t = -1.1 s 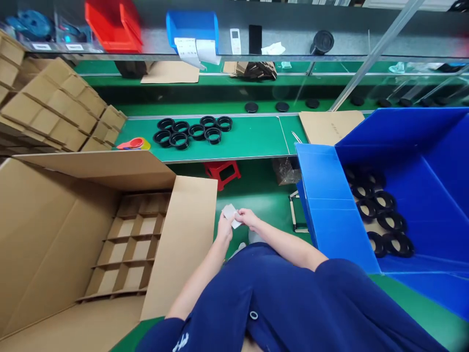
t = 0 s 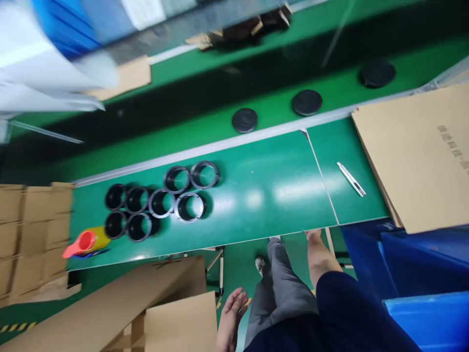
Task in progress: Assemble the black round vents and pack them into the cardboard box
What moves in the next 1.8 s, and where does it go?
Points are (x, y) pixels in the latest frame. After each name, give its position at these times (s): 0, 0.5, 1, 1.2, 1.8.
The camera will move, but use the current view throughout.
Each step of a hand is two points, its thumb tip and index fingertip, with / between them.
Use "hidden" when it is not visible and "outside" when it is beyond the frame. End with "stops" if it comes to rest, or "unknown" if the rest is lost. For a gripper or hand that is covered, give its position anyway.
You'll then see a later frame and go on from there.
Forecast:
black round vent cover: (245, 120) (245, 120) (243, 127) (235, 126) (218, 188)
left hand: (241, 295)/(240, 291) (214, 242)/(216, 238) (194, 246)/(198, 244) (201, 237)/(204, 236) (170, 185)/(201, 168)

